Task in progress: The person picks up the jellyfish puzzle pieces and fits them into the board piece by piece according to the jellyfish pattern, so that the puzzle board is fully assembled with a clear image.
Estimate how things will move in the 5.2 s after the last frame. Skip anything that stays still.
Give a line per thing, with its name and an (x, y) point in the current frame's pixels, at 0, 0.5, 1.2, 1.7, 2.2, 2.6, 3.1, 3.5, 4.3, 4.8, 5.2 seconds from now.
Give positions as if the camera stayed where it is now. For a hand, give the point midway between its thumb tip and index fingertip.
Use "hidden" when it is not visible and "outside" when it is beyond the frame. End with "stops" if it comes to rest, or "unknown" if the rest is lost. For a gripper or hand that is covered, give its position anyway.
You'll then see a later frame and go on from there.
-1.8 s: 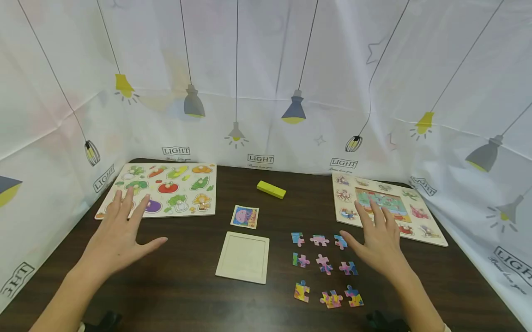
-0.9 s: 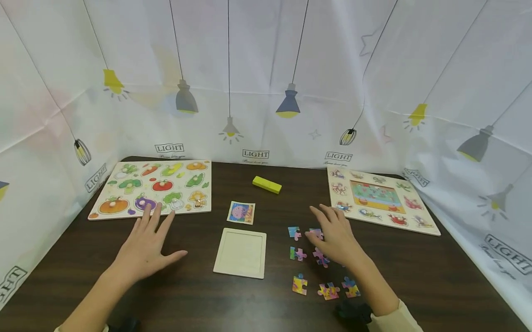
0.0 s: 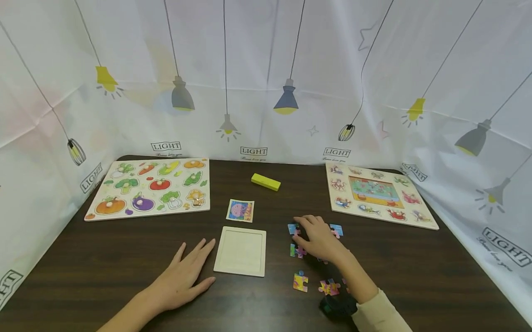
blue corner puzzle piece with pink tab: (293, 230) (293, 230) (295, 226) (289, 229) (281, 229) (271, 230) (247, 230) (238, 231) (231, 238) stops
right hand: (302, 226) (302, 226) (304, 225) (301, 223) (294, 223) (283, 222) (259, 222) (251, 223) (245, 230) stops

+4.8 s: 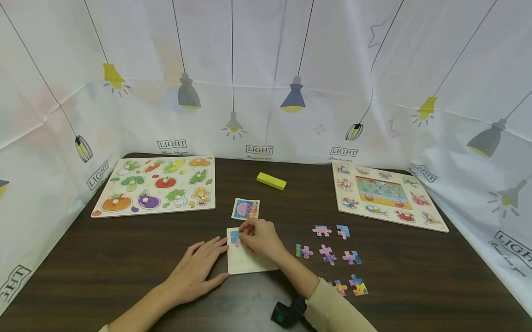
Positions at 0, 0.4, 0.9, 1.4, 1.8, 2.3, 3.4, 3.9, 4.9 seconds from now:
right hand: (250, 231) (250, 231) (250, 231) (248, 232) (248, 233) (247, 234) (290, 219) (316, 216) (327, 229)

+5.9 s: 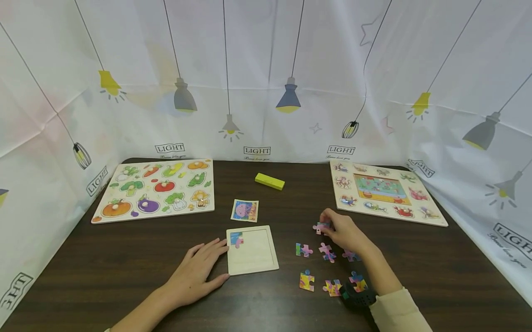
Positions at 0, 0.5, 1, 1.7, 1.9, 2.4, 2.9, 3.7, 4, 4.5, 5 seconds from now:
pink jellyfish eyes puzzle piece: (322, 228) (319, 227) (309, 226) (284, 223) (276, 223) (259, 226) (248, 230) (247, 236) stops
right hand: (329, 224) (326, 222) (316, 220) (292, 218) (284, 219) (268, 218) (260, 221) (261, 227) (261, 227) (260, 231) (259, 234)

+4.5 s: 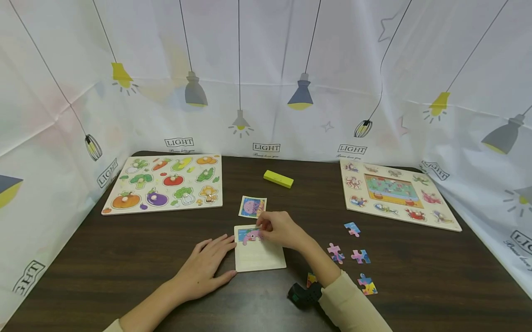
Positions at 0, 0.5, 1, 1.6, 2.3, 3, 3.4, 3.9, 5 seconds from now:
right hand: (268, 229) (267, 232) (266, 232) (266, 232) (267, 231) (293, 223) (311, 219) (335, 218) (356, 224)

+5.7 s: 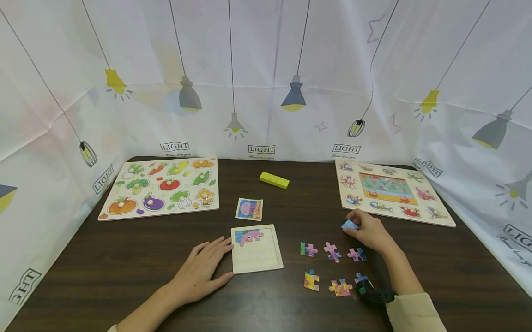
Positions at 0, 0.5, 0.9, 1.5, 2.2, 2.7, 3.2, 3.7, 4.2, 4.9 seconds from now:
blue and pink corner puzzle piece: (349, 226) (344, 220) (327, 219) (303, 215) (272, 225) (265, 230) stops
right hand: (352, 222) (345, 218) (331, 212) (308, 207) (281, 220) (276, 223) (277, 225) stops

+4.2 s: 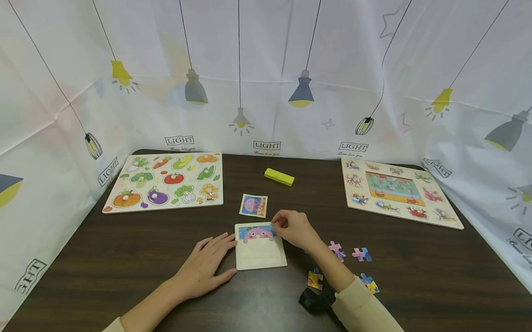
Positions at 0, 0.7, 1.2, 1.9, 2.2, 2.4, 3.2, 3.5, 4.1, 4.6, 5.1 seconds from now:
green and pink puzzle piece: (312, 248) (312, 248) (312, 248) (312, 248) (312, 248) (312, 248) (313, 250) (313, 248) (311, 247) (303, 243) (290, 239)
right hand: (282, 225) (281, 226) (290, 223) (307, 234) (314, 239) (318, 242) (322, 249) (324, 248) (322, 243) (314, 238) (300, 233)

